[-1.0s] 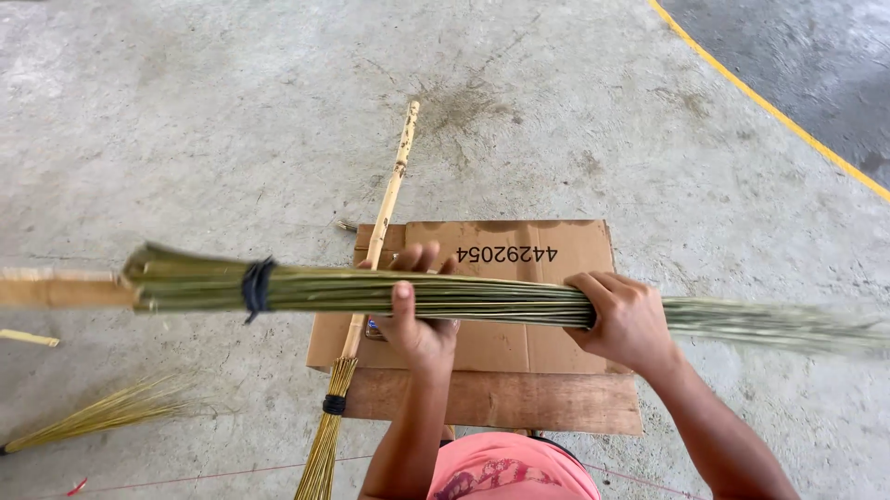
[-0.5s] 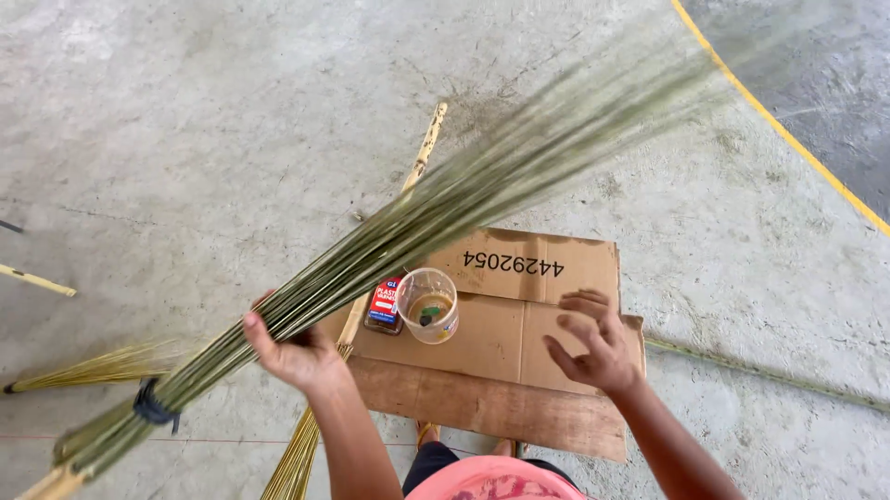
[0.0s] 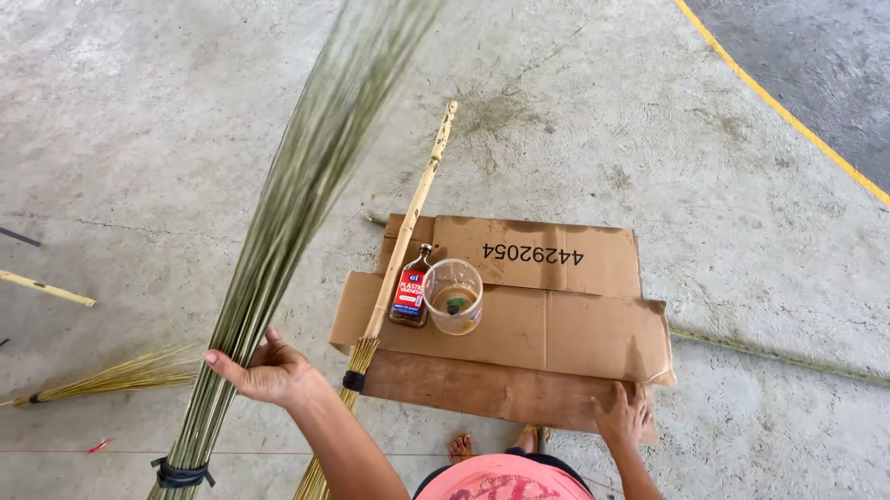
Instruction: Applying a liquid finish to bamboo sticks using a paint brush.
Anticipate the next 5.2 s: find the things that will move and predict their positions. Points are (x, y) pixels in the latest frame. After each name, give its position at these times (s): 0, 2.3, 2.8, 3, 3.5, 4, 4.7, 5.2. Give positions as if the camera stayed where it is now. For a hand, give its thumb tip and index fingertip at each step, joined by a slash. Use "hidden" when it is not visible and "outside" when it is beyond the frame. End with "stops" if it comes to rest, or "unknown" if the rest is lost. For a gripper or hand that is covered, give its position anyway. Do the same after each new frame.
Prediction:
yellow-bristled broom with bamboo handle: (384, 299) (384, 299) (384, 299) (384, 299) (384, 299) (384, 299) (392, 289) (379, 281)
right hand: (591, 399)/(618, 379) (606, 411)/(632, 387) (607, 412)/(632, 387) (606, 411)/(631, 387) (603, 414)/(628, 390) stops

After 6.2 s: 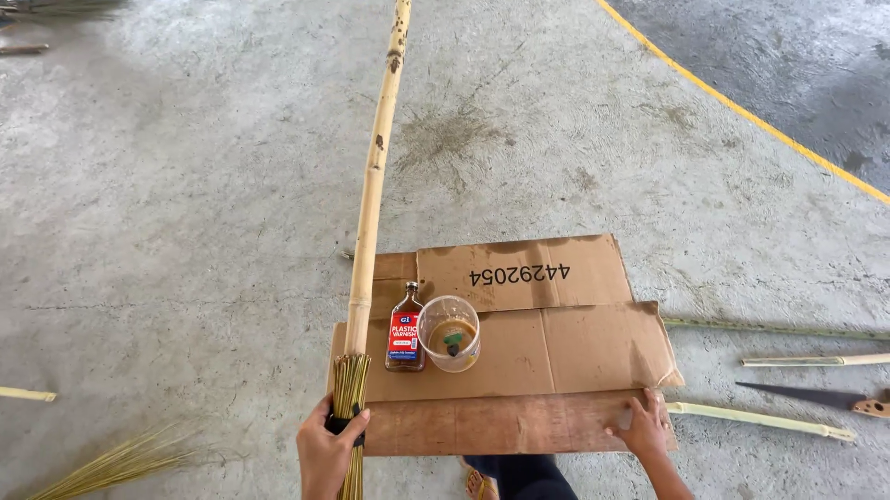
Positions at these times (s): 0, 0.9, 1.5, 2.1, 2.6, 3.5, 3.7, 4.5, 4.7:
yellow-bristled broom with bamboo handle: (362, 285) (337, 306) (356, 301) (369, 305) (384, 301) (479, 244) (507, 208) (561, 209) (570, 245)
left hand: (364, 410)/(348, 396) (351, 443)/(333, 426) (372, 436)/(357, 421) (376, 448)/(358, 425) (384, 430)/(373, 412) (480, 327)/(471, 314) (517, 285)/(510, 275) (599, 226)/(593, 216) (604, 261)/(597, 260)
right hand: (606, 430)/(627, 400) (613, 426)/(633, 395) (610, 424)/(632, 394) (617, 431)/(636, 400) (617, 428)/(638, 401) (542, 401)/(569, 360) (482, 401)/(521, 328) (629, 395)/(634, 354) (654, 432)/(653, 393)

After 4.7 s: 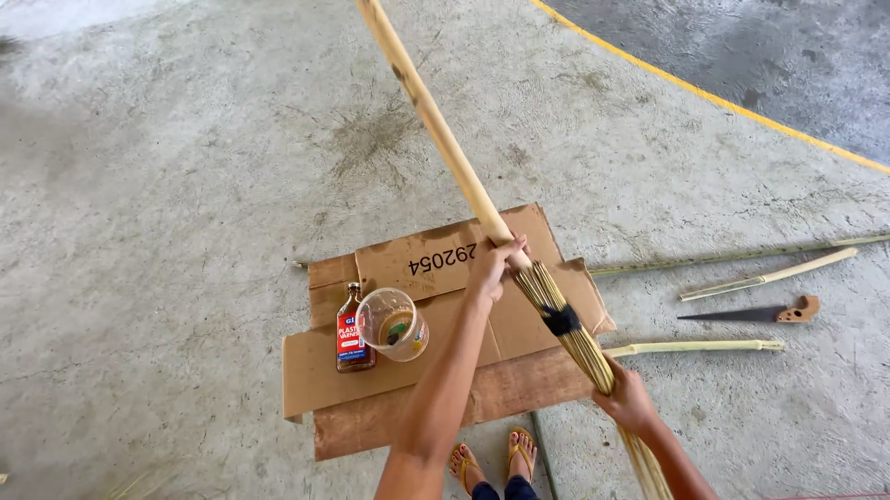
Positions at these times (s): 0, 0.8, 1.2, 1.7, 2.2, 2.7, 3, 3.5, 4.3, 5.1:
yellow-bristled broom with bamboo handle: (494, 225) (506, 360) (510, 344) (480, 319) (500, 347) (486, 332) (489, 332) (475, 315) (472, 308) (478, 320)
clear plastic cup: (392, 324) (392, 324) (392, 324) (392, 324) (392, 324) (363, 311) (365, 305) (381, 304) stops
left hand: (522, 237)/(516, 236) (535, 375)/(533, 379) (520, 365)/(527, 373) (418, 427)/(417, 426) (368, 384)/(327, 342) (398, 349)/(343, 326) (399, 341)/(345, 327) (406, 333)/(349, 318) (368, 379)/(364, 371) (315, 292)/(311, 286)
right hand: (596, 390)/(593, 352) outside/(654, 475) (513, 366)/(517, 339) (486, 340)/(489, 311) (474, 336)/(479, 306) (475, 337)/(480, 306) (486, 347)/(490, 314) (469, 319)/(478, 289) (472, 319)/(471, 287) (478, 329)/(477, 298)

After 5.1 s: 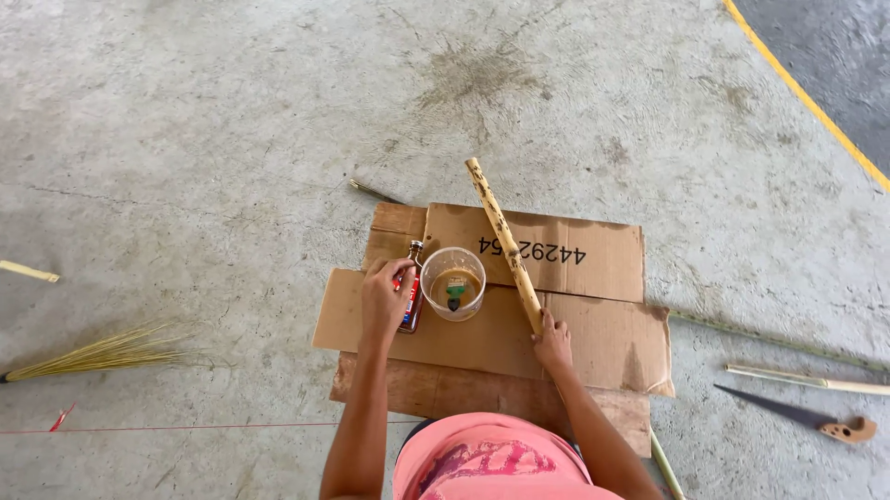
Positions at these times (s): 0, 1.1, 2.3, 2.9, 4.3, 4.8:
green paint brush: (455, 293) (463, 279) (468, 281) (467, 282) (476, 285) (476, 283)
left hand: (411, 267)/(408, 259) (466, 281)/(464, 270) stops
right hand: (535, 335)/(546, 305) (533, 334)/(548, 309) (541, 337)/(555, 314) (542, 334)/(557, 312) (549, 339)/(566, 316) (550, 339)/(567, 318)

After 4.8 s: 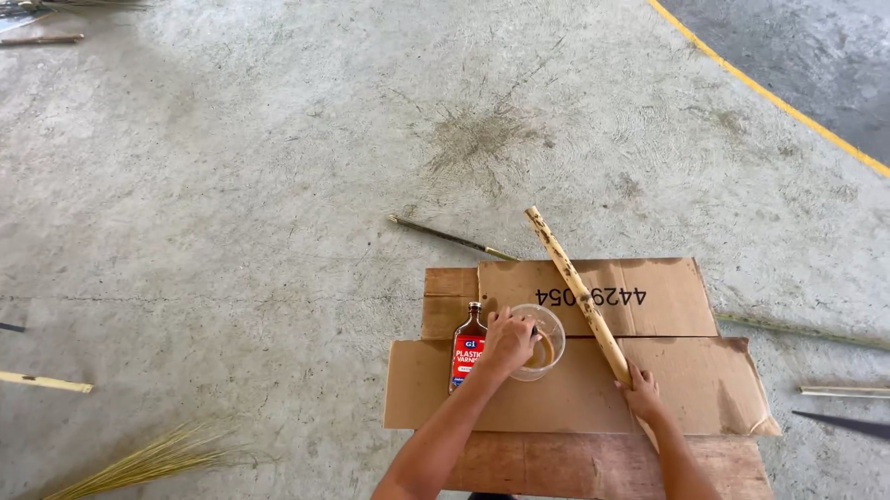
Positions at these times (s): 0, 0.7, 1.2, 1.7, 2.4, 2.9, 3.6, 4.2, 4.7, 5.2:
yellow-bristled broom with bamboo handle: (615, 361) (609, 345) (610, 348) (612, 353) (614, 360) (614, 360) (627, 401) (608, 364) (589, 345) (592, 346)
green paint brush: (534, 333) (528, 338) (528, 331) (530, 333) (531, 340) (531, 334) (525, 336) (515, 318) (510, 326) (514, 328)
left hand: (539, 337)/(531, 326) (534, 341)/(529, 327) (535, 339)/(528, 332) (536, 340)/(530, 329) (538, 343)/(535, 328) (539, 344)/(532, 330) (530, 341)/(526, 328) (518, 320)/(518, 311) (514, 333)/(506, 329) (520, 334)/(512, 330)
right hand: (615, 380)/(627, 354) (621, 379)/(632, 354) (615, 378)/(627, 351) (612, 375)/(625, 349) (611, 376)/(626, 350) (608, 371)/(623, 348) (604, 376)/(620, 350) (594, 374)/(613, 345) (589, 366)/(603, 343) (590, 367)/(600, 336)

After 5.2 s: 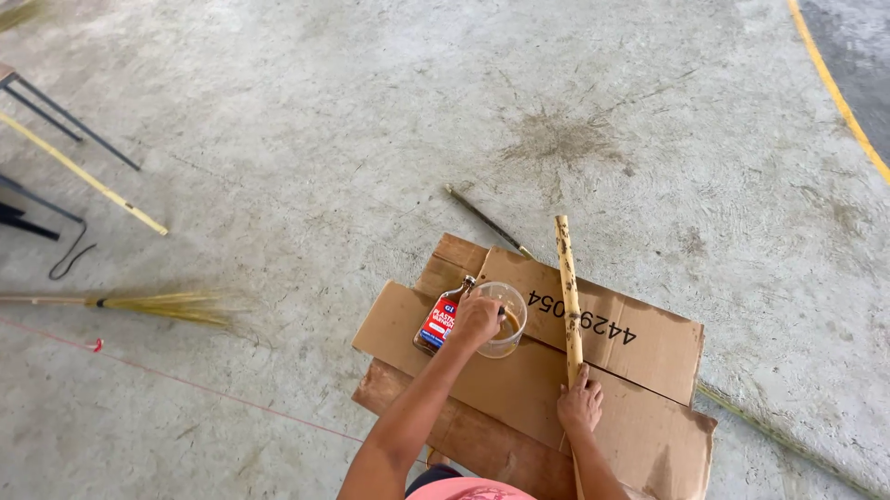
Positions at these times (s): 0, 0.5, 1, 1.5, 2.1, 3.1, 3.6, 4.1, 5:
yellow-bristled broom with bamboo handle: (576, 368) (578, 374) (579, 382) (581, 382) (578, 396) (583, 397) (576, 396) (554, 392) (559, 384)
green paint brush: (501, 312) (507, 318) (507, 319) (499, 303) (498, 301) (472, 291) (472, 287) (474, 291) (503, 242)
left hand: (504, 320)/(499, 314) (510, 323)/(510, 315) (512, 325)/(511, 321) (503, 310)/(501, 301) (501, 302)/(495, 299) (462, 272)/(461, 277) (465, 276)/(462, 278) (465, 279)/(464, 282) (506, 251)/(501, 241)
right hand: (564, 385)/(589, 363) (563, 392)/(593, 365) (565, 394)/(595, 368) (565, 391)/(598, 369) (563, 405)/(596, 384) (568, 350)/(589, 351) (575, 332)/(571, 334) (549, 345)/(545, 343) (550, 354)/(552, 350)

